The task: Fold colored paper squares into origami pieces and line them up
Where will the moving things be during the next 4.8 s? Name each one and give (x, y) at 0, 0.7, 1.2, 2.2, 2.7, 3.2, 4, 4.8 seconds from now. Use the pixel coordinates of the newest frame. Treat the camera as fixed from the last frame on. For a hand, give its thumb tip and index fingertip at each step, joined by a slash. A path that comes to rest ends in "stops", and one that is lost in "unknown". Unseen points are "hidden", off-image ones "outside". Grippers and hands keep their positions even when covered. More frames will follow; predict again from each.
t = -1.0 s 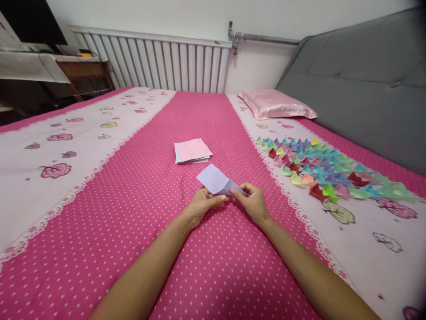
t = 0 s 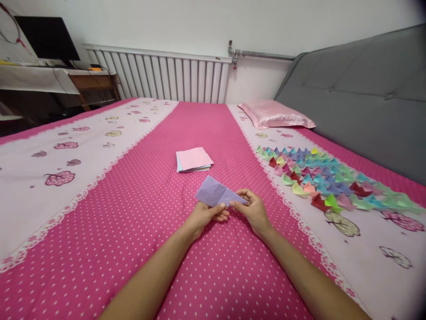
lavender folded origami paper: (217, 193) (214, 191) (214, 185) (227, 190) (222, 189) (224, 188) (229, 193) (222, 189)
left hand: (228, 204)/(228, 207) (223, 201)/(223, 204) (218, 195)/(220, 198) (223, 205)/(220, 182) (222, 201)/(224, 196) (226, 202)/(225, 196) (229, 202)/(226, 205) (224, 198)/(220, 200)
right hand: (230, 203)/(236, 196) (239, 197)/(240, 192) (237, 195)/(237, 192) (234, 203)/(228, 196) (232, 203)/(228, 200) (234, 200)/(238, 205) (228, 206)/(228, 200) (245, 194)/(242, 199)

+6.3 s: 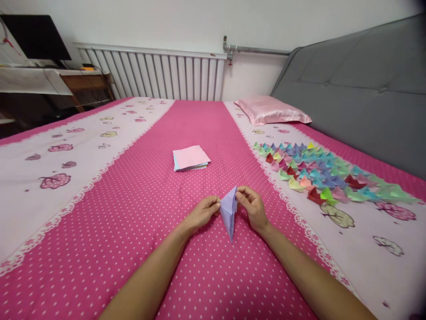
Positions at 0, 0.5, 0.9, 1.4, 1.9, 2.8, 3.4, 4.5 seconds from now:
lavender folded origami paper: (229, 211) (229, 211) (228, 208) (224, 202) (222, 202) (224, 197) (235, 206) (226, 210)
left hand: (224, 204)/(222, 210) (223, 203)/(221, 210) (224, 202)/(222, 209) (221, 199)/(222, 204) (220, 197)/(224, 196) (219, 196)/(219, 201) (226, 199)/(225, 201) (217, 206)/(230, 200)
right hand: (236, 194)/(235, 196) (237, 193)/(235, 196) (229, 202)/(229, 191) (233, 203)/(228, 189) (227, 210)/(224, 191) (229, 202)/(227, 188) (223, 206)/(226, 192) (237, 210)/(219, 194)

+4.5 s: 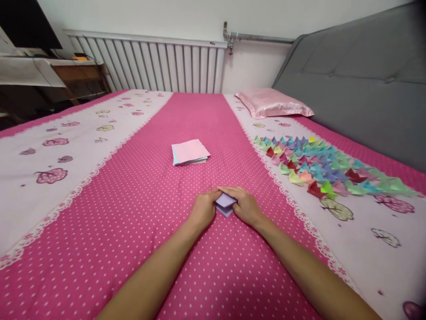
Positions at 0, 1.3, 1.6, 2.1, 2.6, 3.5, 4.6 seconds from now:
left hand: (216, 200)/(229, 194) (222, 213)/(217, 196) (224, 217)/(215, 199) (224, 214)/(221, 198) (216, 211)/(220, 200) (215, 206)/(218, 200) (216, 197)/(216, 196)
right hand: (236, 203)/(218, 188) (225, 212)/(226, 191) (227, 217)/(230, 194) (235, 213)/(228, 197) (239, 212)/(232, 198) (239, 208)/(232, 198) (234, 199)/(233, 194)

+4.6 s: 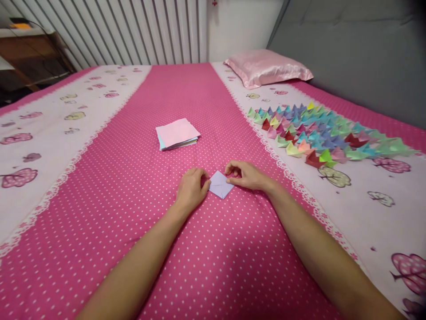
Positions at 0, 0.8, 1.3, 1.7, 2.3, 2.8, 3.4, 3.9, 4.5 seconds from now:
lavender folded origami paper: (220, 185) (220, 186) (219, 185) (216, 179) (210, 174) (210, 174) (209, 174) (212, 175) (211, 179)
left hand: (208, 180)/(209, 180) (204, 184)/(214, 181) (199, 189)/(215, 179) (203, 190)/(215, 176) (214, 183)/(212, 176) (213, 183)/(212, 177) (212, 183)/(212, 178) (218, 189)/(218, 183) (216, 185)/(214, 189)
right hand: (228, 181)/(226, 175) (233, 184)/(222, 181) (238, 186)/(220, 179) (224, 178)/(220, 176) (217, 178)/(220, 172) (219, 178)/(212, 159) (217, 179)/(211, 168) (217, 180)/(220, 175) (216, 182)/(217, 173)

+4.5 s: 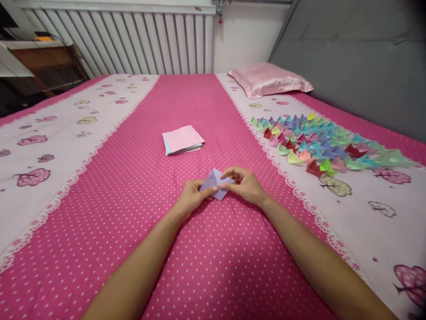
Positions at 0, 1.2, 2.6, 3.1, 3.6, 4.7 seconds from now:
left hand: (220, 189)/(218, 193) (217, 189)/(210, 192) (216, 186)/(216, 187) (219, 188)/(218, 188) (216, 184)/(218, 177) (218, 187)/(216, 176)

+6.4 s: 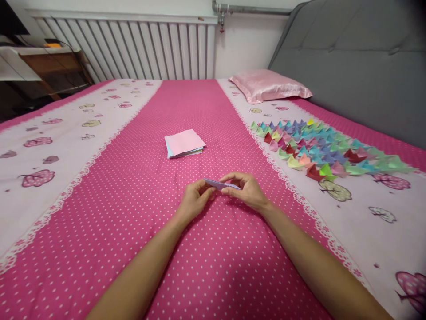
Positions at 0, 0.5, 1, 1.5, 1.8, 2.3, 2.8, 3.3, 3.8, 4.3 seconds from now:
lavender folded origami paper: (221, 185) (213, 181) (214, 180) (225, 195) (226, 193) (221, 193) (214, 185) (220, 192) (222, 194) (225, 198)
left hand: (215, 188)/(218, 188) (210, 184)/(214, 182) (211, 184)/(214, 182) (218, 189)/(223, 187) (221, 187)/(224, 182) (227, 194)/(229, 194) (222, 193)/(224, 186) (229, 198)/(231, 201) (232, 203)/(232, 212) (221, 199)/(224, 198)
right hand: (221, 191)/(221, 183) (225, 185)/(222, 181) (226, 186)/(220, 182) (223, 191)/(216, 182) (226, 186)/(219, 186) (228, 190)/(214, 186) (222, 188)/(210, 181) (219, 189)/(221, 191) stops

